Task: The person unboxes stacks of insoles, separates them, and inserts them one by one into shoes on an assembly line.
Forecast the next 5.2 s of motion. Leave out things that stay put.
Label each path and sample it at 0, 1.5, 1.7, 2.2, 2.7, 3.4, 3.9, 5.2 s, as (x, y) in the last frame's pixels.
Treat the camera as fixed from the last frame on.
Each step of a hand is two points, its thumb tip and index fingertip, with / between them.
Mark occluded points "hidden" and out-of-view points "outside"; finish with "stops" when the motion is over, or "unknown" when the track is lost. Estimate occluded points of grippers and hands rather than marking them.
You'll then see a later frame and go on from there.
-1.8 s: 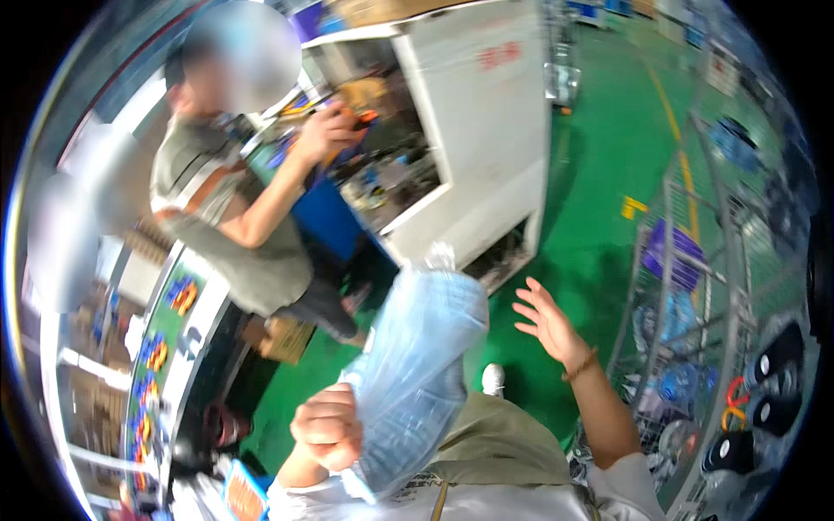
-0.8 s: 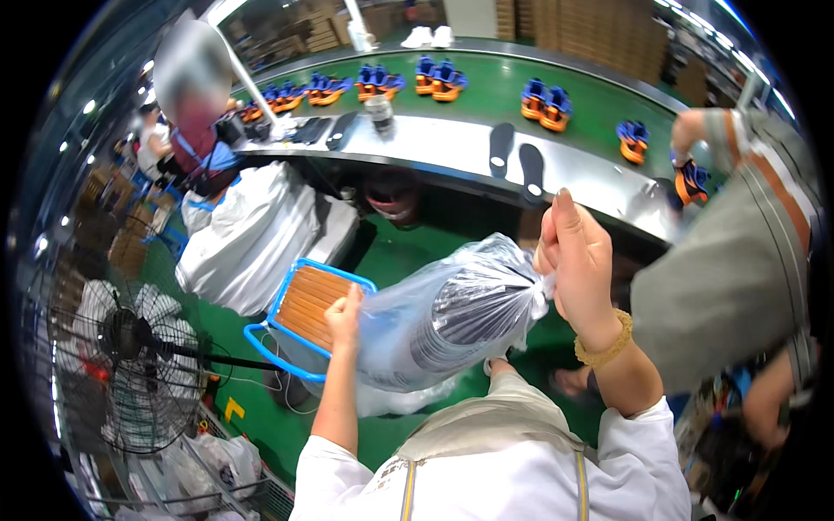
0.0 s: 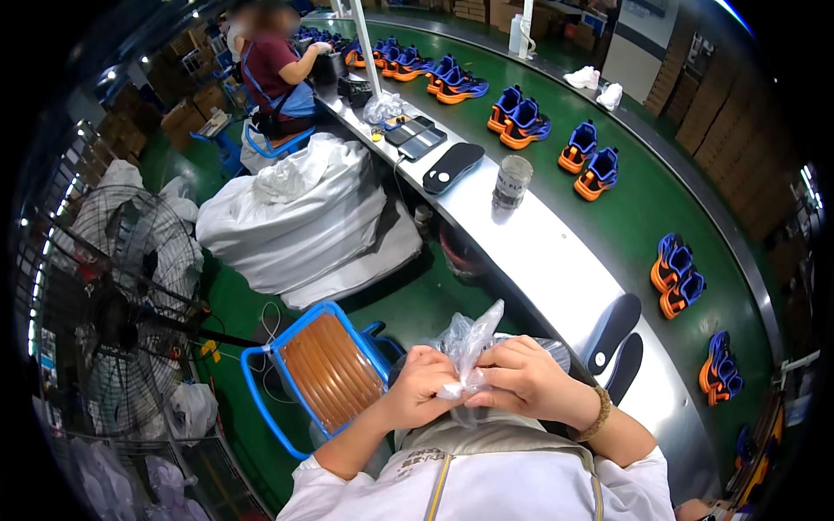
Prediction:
clear plastic insole bag: (472, 354) (410, 82) (458, 72) (503, 124) (492, 167) (488, 176) (491, 188) (486, 164)
stack of blue and black insoles: hidden (464, 43) (486, 35) (530, 117) (514, 188) (519, 206) (518, 211) (540, 193)
stack of blue and black insoles: hidden (392, 102) (417, 105) (493, 137) (488, 160) (500, 164) stops
clear plastic cup with label: (511, 182) (590, 220) (601, 228) stops
left hand: (460, 398)/(462, 393) outside outside (488, 98)/(474, 98) (455, 169)/(476, 158) (450, 223)/(467, 226) (474, 200)/(475, 173) (511, 176)/(516, 168)
right hand: (476, 408)/(477, 377) (584, 225)/(611, 191) (541, 117)/(576, 66) (558, 175)/(556, 165) (543, 249)/(542, 240) (510, 247)/(506, 206) (509, 270)/(510, 224) (588, 206)/(603, 209)

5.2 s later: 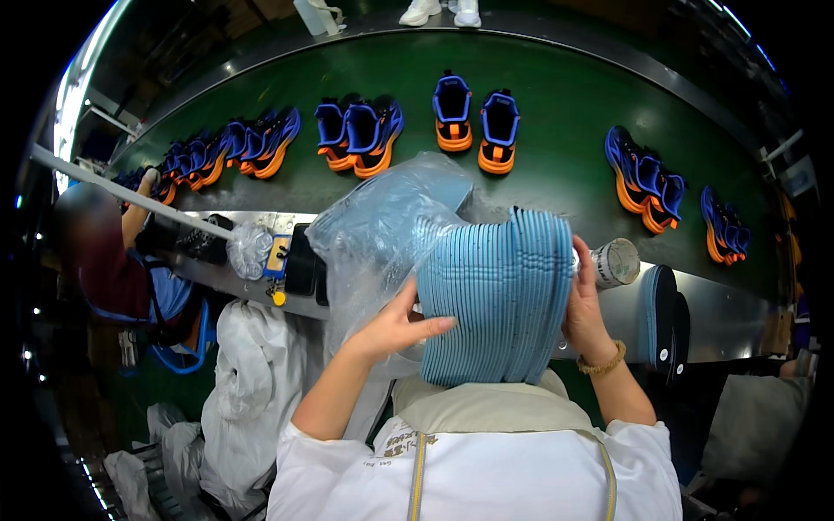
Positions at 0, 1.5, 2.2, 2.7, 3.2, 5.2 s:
stack of blue and black insoles: (495, 300) (612, 323) (634, 327) (642, 316) (712, 343) (713, 321)
left hand: (454, 329)/(434, 266) (601, 329)/(575, 300) (608, 352)/(605, 327) (609, 322)/(599, 298) (695, 340)/(698, 342) (693, 313)/(701, 322)
right hand: (565, 277)/(571, 238) (625, 331)/(634, 310) (641, 356)/(656, 329) (646, 338)/(658, 311) (724, 359)/(738, 337) (744, 314)/(716, 314)

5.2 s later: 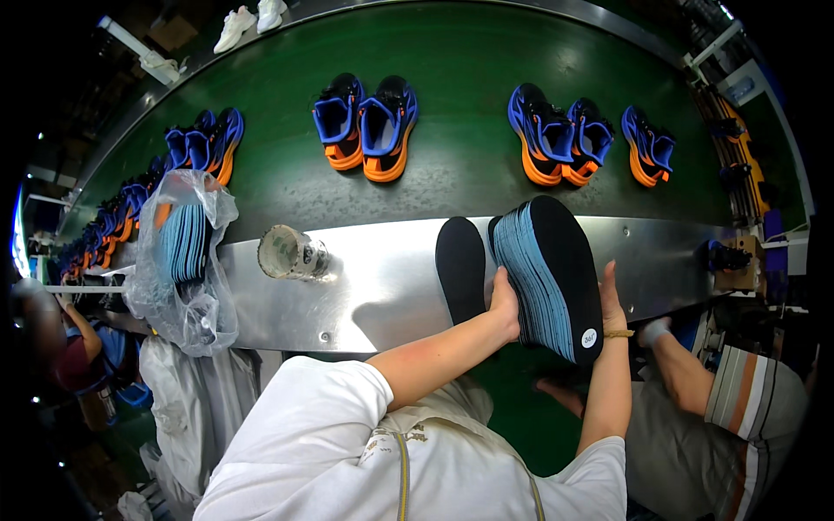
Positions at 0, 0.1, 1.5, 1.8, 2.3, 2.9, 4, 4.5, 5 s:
clear plastic insole bag: (182, 260) (182, 260) (197, 250) (189, 246) (191, 258) (208, 250) (224, 249) (218, 249) (212, 248)
stack of blue and black insoles: (547, 277) (549, 277) (338, 311) stops
stack of blue and black insoles: (185, 244) (185, 244) (222, 239) (217, 234) (217, 242) (230, 239) (240, 244) (223, 237) (261, 290)
left hand: (504, 270)/(536, 279) (507, 268)/(538, 277) (177, 267)/(168, 271) (172, 250)/(182, 259) (163, 260)/(178, 244) (183, 246)/(190, 253) (188, 266)/(189, 258) (173, 246)/(188, 247) (160, 276)/(203, 306)
right hand: (612, 261)/(563, 263) (613, 260)/(566, 261) (237, 258)/(211, 238) (199, 237)/(212, 215) (201, 230)/(213, 220) (200, 240)/(225, 199) (209, 225)/(231, 210) (187, 228)/(200, 211) (222, 256)/(232, 261)

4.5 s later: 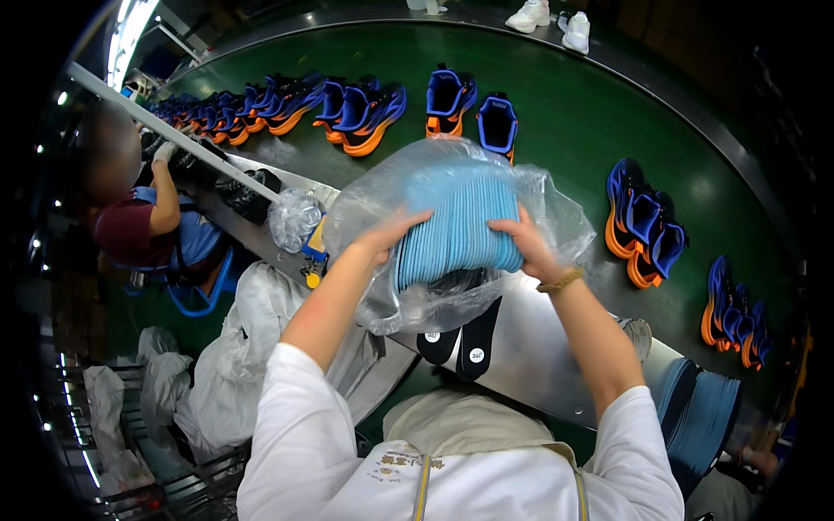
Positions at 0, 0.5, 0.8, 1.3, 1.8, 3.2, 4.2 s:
clear plastic insole bag: (443, 234) (502, 257) (511, 255) (610, 278) (566, 22) stops
stack of blue and black insoles: (704, 423) (704, 423) (704, 423) (704, 423) (704, 423) (704, 423) (739, 435)
stack of blue and black insoles: (459, 228) (563, 343) (550, 330) (549, 355) (564, 295) (537, 323) (649, 383)
left hand: (434, 214)/(429, 218) (541, 299)/(507, 333) (606, 298)/(513, 323) (754, 405)/(650, 405) (547, 346)/(534, 275) (525, 328)/(518, 314) (691, 392)/(697, 391)
right hand: (495, 221)/(496, 204) (648, 341)/(619, 334) (630, 354)/(600, 349) (647, 368)/(620, 352) (646, 399)/(650, 324) (584, 378)/(611, 337) (726, 454)/(749, 428)

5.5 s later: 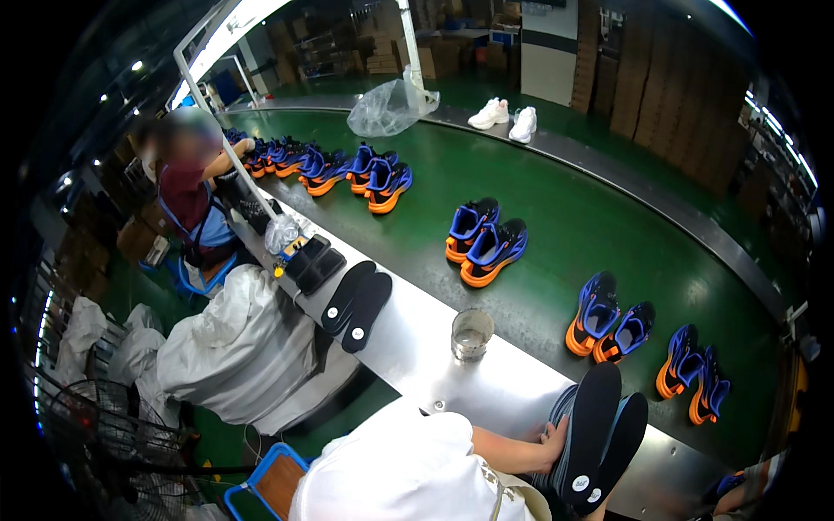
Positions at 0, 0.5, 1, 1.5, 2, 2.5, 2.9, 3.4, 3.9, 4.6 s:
clear plastic insole bag: (388, 108) (388, 108) (388, 108) (388, 108) (388, 108) (388, 108) (266, 223) (409, 435) (411, 470) outside
clear plastic cup with label: (470, 336) (470, 336) (465, 329) (390, 304) stops
left hand: (565, 415)/(551, 425) (546, 387)/(544, 355) (324, 205)/(317, 199) (340, 188)/(335, 183) (300, 165)/(271, 162) (208, 214)/(186, 243) (294, 249)/(294, 251) (377, 431)/(454, 415) (395, 501)/(394, 491) outside

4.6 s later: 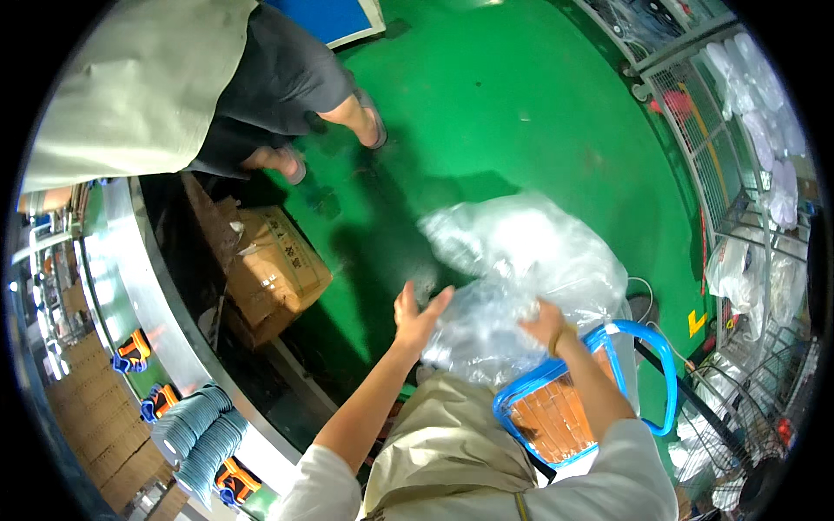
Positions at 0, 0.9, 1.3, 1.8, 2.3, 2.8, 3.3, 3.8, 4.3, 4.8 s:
clear plastic insole bag: (482, 332) (454, 412) (426, 432) (481, 337) (463, 317) (371, 383) (371, 383) hidden hidden hidden
translucent plastic bag: (534, 247) (464, 288) (459, 321) (441, 302) (512, 302) (405, 358) (405, 358) hidden hidden hidden
left hand: (445, 298)/(410, 282) (381, 362)/(383, 346) (378, 339)/(404, 351) (378, 381)/(414, 375) (476, 490)/(530, 470) (493, 455)/(503, 430) (327, 476)/(303, 460) outside outside outside
right hand: (515, 322)/(529, 297) (473, 358)/(452, 354) (450, 391)/(417, 381) (508, 285)/(516, 250) (426, 279)/(427, 267) (435, 374)/(426, 359) (528, 345)/(521, 334) (427, 371)/(414, 357) (369, 352)/(362, 336) (360, 329)/(354, 314)

